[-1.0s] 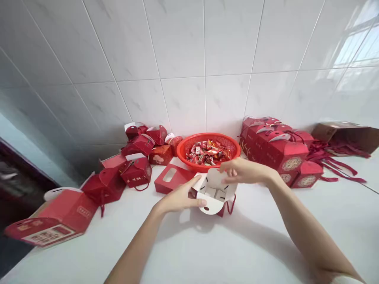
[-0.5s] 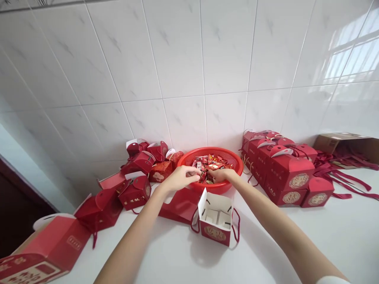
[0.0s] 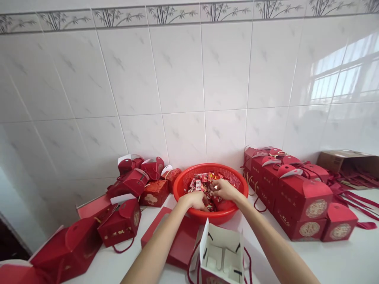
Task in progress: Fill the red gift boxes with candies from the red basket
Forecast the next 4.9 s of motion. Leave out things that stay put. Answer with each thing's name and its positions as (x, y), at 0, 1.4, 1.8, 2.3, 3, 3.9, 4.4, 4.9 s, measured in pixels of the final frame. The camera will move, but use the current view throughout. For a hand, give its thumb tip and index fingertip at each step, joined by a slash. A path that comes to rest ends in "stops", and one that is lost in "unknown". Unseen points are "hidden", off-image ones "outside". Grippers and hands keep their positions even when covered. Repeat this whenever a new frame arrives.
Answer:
left hand: (206, 214)/(206, 208) (209, 190)/(211, 186) (212, 188)/(212, 186) (211, 211)/(211, 204) (206, 186)/(210, 182) (209, 185)/(207, 176) (209, 187)/(205, 178) (208, 176)/(206, 178)
right hand: (216, 194)/(215, 193) (215, 180)/(216, 184) (211, 179)/(217, 185) (215, 182)/(222, 183) (212, 182)/(216, 182) (210, 192)/(212, 182) (215, 185)/(220, 177) (213, 184)/(216, 177)

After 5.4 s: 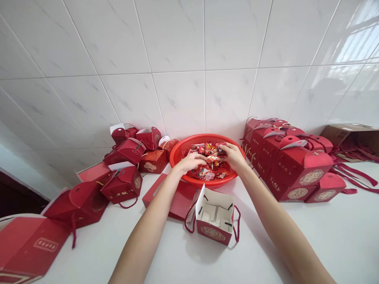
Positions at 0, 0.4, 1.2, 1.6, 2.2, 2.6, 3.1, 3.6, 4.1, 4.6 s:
red candy packet with black and white print: hidden hidden hidden hidden hidden hidden hidden (213, 151) (208, 148) (228, 163)
red wrapped candy packet: hidden hidden hidden hidden hidden (199, 156) (200, 159) (199, 159) (195, 168) (203, 197)
left hand: (206, 164)/(207, 162) (197, 174)/(201, 171) (209, 165)/(200, 163) (208, 154)/(202, 154) (203, 146)/(201, 148) (203, 146)/(203, 147) (207, 151)/(207, 147) (207, 151)/(206, 149) (204, 154)/(200, 163) (220, 179)/(223, 183)
right hand: (217, 144)/(219, 147) (215, 146)/(217, 147) (216, 146)/(218, 148) (211, 152)/(215, 149) (212, 152)/(216, 150) (214, 149)/(220, 147) (211, 154)/(213, 148) (210, 153)/(212, 145) (212, 144)/(214, 146) (232, 156)/(234, 156)

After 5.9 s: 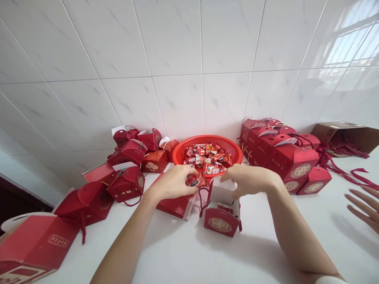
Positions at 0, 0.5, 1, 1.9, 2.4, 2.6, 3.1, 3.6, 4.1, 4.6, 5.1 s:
small red gift box with cord handles: (222, 211) (220, 210) (219, 211) (218, 212) (216, 209) (216, 210) (215, 211) (222, 209) (280, 212) (291, 210) (278, 214)
right hand: (231, 197)/(220, 189) (237, 198)/(215, 179) unknown

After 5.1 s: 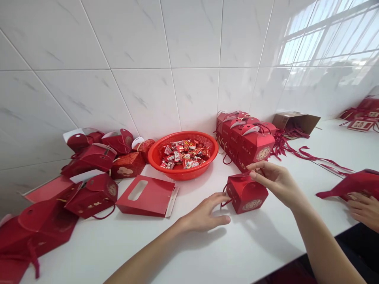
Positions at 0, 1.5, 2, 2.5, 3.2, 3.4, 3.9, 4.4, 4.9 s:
small red gift box with cord handles: (246, 192) (287, 170) hidden hidden (274, 161) stops
tall red gift box with oval window: (147, 197) (147, 197) (147, 197) (147, 197) (148, 197) (150, 198) (146, 203) (166, 196) (165, 198)
left hand: (230, 222)/(233, 196) (174, 163)/(177, 163) (155, 159)/(155, 157) (142, 158)/(137, 155) (145, 183)/(142, 173) (145, 188)/(143, 177) (139, 192)/(133, 192) (161, 174)/(161, 168) (161, 185)/(165, 181)
right hand: (250, 172)/(248, 170) (290, 141)/(288, 147) unknown

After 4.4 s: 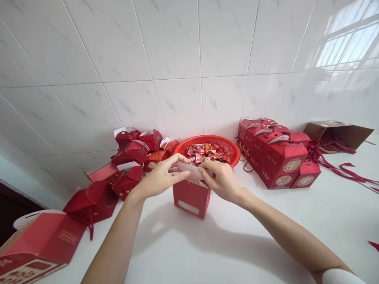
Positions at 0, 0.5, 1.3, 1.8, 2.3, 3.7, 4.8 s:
tall red gift box with oval window: (192, 192) (190, 194) (203, 203) stops
left hand: (191, 171)/(189, 166) (189, 181)/(191, 178) (197, 174)/(204, 169) (198, 159)/(200, 159) (205, 177)/(212, 174) (204, 152)/(206, 146) (204, 145)/(207, 143)
right hand: (202, 170)/(208, 179) (197, 169)/(207, 178) (214, 174)/(204, 163) (209, 162)/(208, 158) (209, 152)/(211, 148) (214, 145)/(215, 142) (206, 149)/(207, 148)

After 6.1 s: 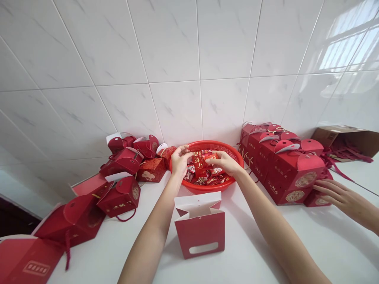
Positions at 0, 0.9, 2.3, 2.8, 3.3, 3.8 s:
bunch of red and orange candy packets: (210, 160) (210, 144) (207, 193) (200, 191) (205, 196) (197, 184)
left hand: (193, 153)/(188, 148) (186, 198)/(190, 204) (192, 201)/(196, 196) (190, 197)/(189, 200) (192, 203)/(202, 199) (187, 204)/(195, 207)
right hand: (205, 160)/(205, 159) (213, 148)/(213, 146) (199, 199)/(190, 197) (203, 186)/(194, 191) (200, 209)/(197, 210) (195, 182)/(202, 191)

